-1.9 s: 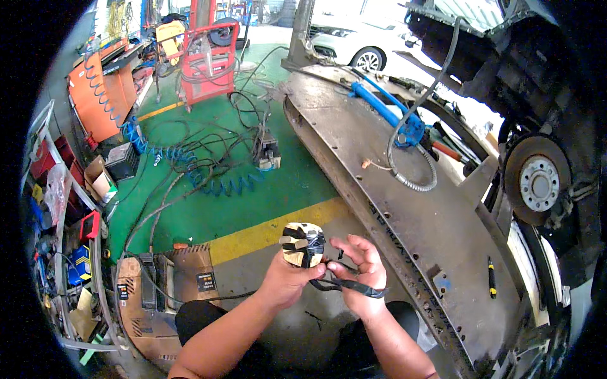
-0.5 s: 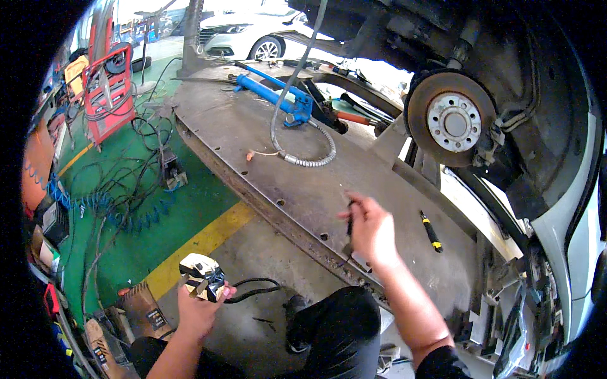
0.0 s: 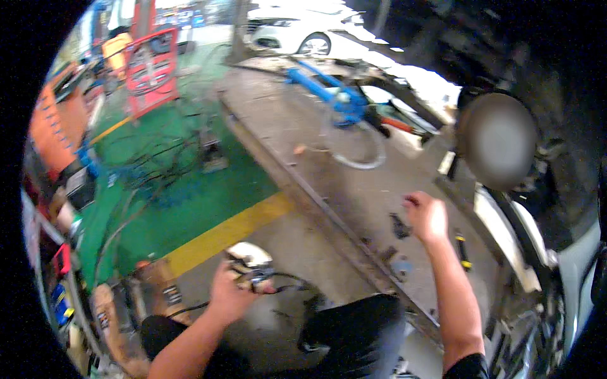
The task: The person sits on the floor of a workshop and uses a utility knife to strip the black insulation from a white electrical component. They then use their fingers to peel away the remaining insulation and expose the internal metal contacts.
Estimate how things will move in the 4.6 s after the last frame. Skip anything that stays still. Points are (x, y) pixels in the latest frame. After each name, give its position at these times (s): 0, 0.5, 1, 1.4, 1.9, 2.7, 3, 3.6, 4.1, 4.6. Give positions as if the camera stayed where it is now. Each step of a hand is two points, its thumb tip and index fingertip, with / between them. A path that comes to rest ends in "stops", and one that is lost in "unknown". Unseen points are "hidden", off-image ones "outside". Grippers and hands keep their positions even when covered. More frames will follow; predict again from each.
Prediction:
white electrical plug with black cord: (249, 265) (249, 265) (257, 267) (259, 270) (259, 267) (267, 279) (229, 249) (247, 266) (255, 272) (265, 276)
small black tape scrap: hidden hidden hidden hidden hidden hidden (306, 287) (292, 275) hidden hidden
left hand: (269, 286)/(254, 266) (253, 281)/(240, 257) (276, 296)/(251, 252) (278, 295)/(244, 242) (269, 290)/(242, 239) (279, 296)/(266, 252) (249, 268)/(218, 225) (260, 299)/(238, 240) (273, 303)/(249, 245) (283, 298)/(258, 250)
right hand: (407, 202)/(409, 199) (281, 276)/(277, 258) (278, 277)/(278, 261) (279, 276)/(282, 268) (290, 269)/(289, 256) (294, 283)/(289, 273) (296, 289)/(295, 283) (293, 280)/(291, 268) (423, 202)/(419, 210) (290, 279)/(289, 250)

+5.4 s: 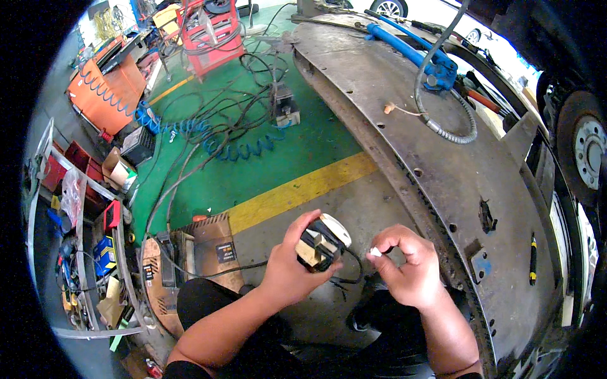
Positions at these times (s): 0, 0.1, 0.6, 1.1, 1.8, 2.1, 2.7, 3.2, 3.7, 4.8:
white electrical plug with black cord: (322, 243) (328, 256) (329, 256) (335, 256) (340, 259) (340, 265) (325, 253) (332, 255) (319, 247) (309, 238)
yellow and black utility knife: (533, 260) (533, 260) (533, 260) (533, 260) (533, 260) (533, 260) (533, 260) (533, 260) (533, 260) (528, 246)
small white tape scrap: (376, 252) (390, 240) (471, 189) (475, 202) stops
left hand: (337, 266)/(315, 212) (341, 288)/(327, 225) (342, 301)/(328, 223) (347, 284)/(323, 230) (342, 274)/(336, 242) (350, 289)/(344, 235) (343, 290)/(322, 218) (349, 295)/(332, 223) (335, 287)/(318, 218) (287, 213)/(317, 219)
right hand: (372, 257)/(379, 253) (384, 241)/(394, 237) (469, 195)/(477, 185) (364, 265)/(373, 256) (354, 275)/(366, 278) (360, 264)/(372, 262) (354, 271)/(353, 255) (363, 272)/(363, 257) (359, 259)/(361, 252) (521, 247)/(526, 243)

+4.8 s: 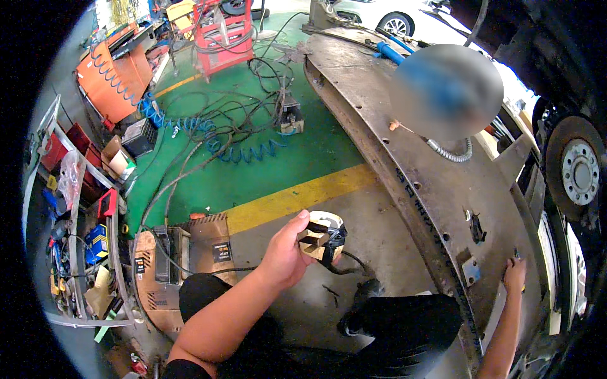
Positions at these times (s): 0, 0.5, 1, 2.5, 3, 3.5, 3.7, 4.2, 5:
white electrical plug with black cord: (322, 237) (334, 236) (333, 241) (333, 242) (338, 248) (337, 242) (330, 241) (342, 244) (340, 248)
yellow and black utility knife: (517, 261) (541, 258) (371, 270) (365, 276) (360, 279) (358, 282) (397, 275) (501, 277) (498, 286)
left hand: (305, 211)/(331, 220) (318, 213)/(338, 219) (322, 222)/(332, 224) (313, 223)/(328, 222) (319, 230)/(332, 229) (317, 222)/(333, 223) (307, 216)/(329, 221) (319, 221)/(342, 225) (323, 235)/(339, 228)
right hand: (510, 262)/(515, 259) (534, 263)/(540, 257) (370, 278)/(371, 272) (360, 290)/(365, 277) (355, 291)/(362, 288) (355, 294)/(363, 291) (395, 285)/(396, 276) (497, 282)/(505, 278) (357, 257)/(361, 246)

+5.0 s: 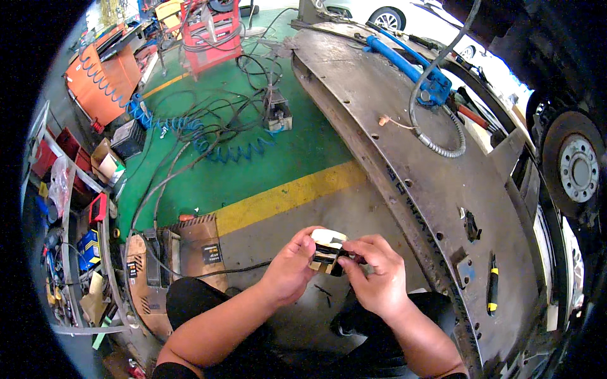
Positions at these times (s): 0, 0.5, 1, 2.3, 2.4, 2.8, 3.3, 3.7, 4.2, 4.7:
white electrical plug with black cord: (327, 251) (340, 252) (344, 256) (350, 280) (351, 286) (351, 284) (324, 294) (341, 307) (332, 279) (319, 238)
tangle of beige and black tape: hidden hidden hidden (377, 251) (380, 250) (376, 246) (359, 260) (363, 294) (367, 269) (337, 260)
left hand: (309, 238)/(327, 230) (345, 279)/(337, 230) (350, 275)/(340, 234) (349, 305)/(354, 258) (345, 312)/(355, 262) (344, 311)/(352, 258) (311, 314)/(320, 265) (315, 331)/(338, 288) (340, 322)/(335, 249) (331, 260)/(319, 230)
right hand: (345, 260)/(348, 249) (360, 261)/(363, 258) (361, 263)/(361, 262) (387, 245)/(387, 241) (394, 239)/(390, 237) (397, 231)/(385, 237) (391, 250)/(398, 224) (365, 299)/(352, 274) (349, 275)/(354, 259) (342, 273)/(349, 273)

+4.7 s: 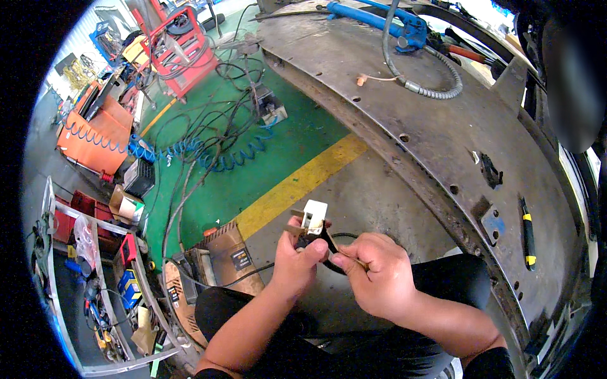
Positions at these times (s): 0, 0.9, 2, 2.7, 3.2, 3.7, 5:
white electrical plug with black cord: (312, 224) (305, 210) (333, 219) (284, 208) (328, 238) (326, 245) (315, 222)
tangle of beige and black tape: (331, 244) (337, 234) (353, 233) (378, 239) (372, 246) (353, 258) (353, 280)
left hand: (325, 245)/(315, 214) (324, 235)/(305, 203) (352, 247)/(317, 193) (313, 243)/(265, 181) (349, 284)/(314, 203) (350, 288)/(321, 212) (306, 241)/(312, 210)
right hand: (339, 257)/(346, 255) (364, 243)/(371, 239) (352, 240)/(368, 248) (353, 261)/(364, 234) (350, 259)/(368, 246) (359, 263)/(366, 256) (347, 277)/(363, 280)

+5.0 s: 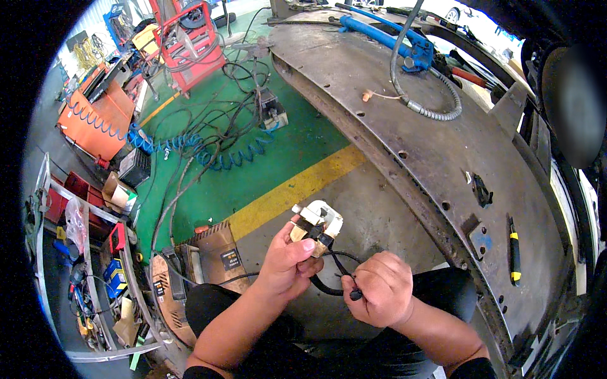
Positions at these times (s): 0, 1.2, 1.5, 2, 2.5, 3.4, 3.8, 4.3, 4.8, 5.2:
white electrical plug with black cord: (317, 226) (320, 252) (320, 250) (328, 245) (324, 253) (322, 248) (317, 250) (334, 245) (336, 239) (325, 237)
tangle of beige and black tape: (349, 282) (305, 293) (344, 267) (370, 224) (362, 253) (354, 274) (357, 266) (366, 260) (373, 254) (366, 254)
left hand: (308, 242)/(314, 215) (285, 249)/(343, 238) (301, 277)/(312, 207) (335, 282)/(313, 209) (335, 282)/(321, 222) (341, 268)/(310, 218) (338, 273)/(309, 219) (342, 265)/(332, 220) (350, 266)/(332, 213) (336, 259)/(324, 210)
right hand: (344, 279)/(359, 283) (333, 279)/(327, 270) (342, 271)/(339, 265) (365, 239)/(363, 229) (349, 266)/(343, 241) (353, 275)/(347, 272) (338, 276)/(340, 242) (350, 263)/(358, 259) (358, 254)/(367, 252) (343, 262)/(348, 248)

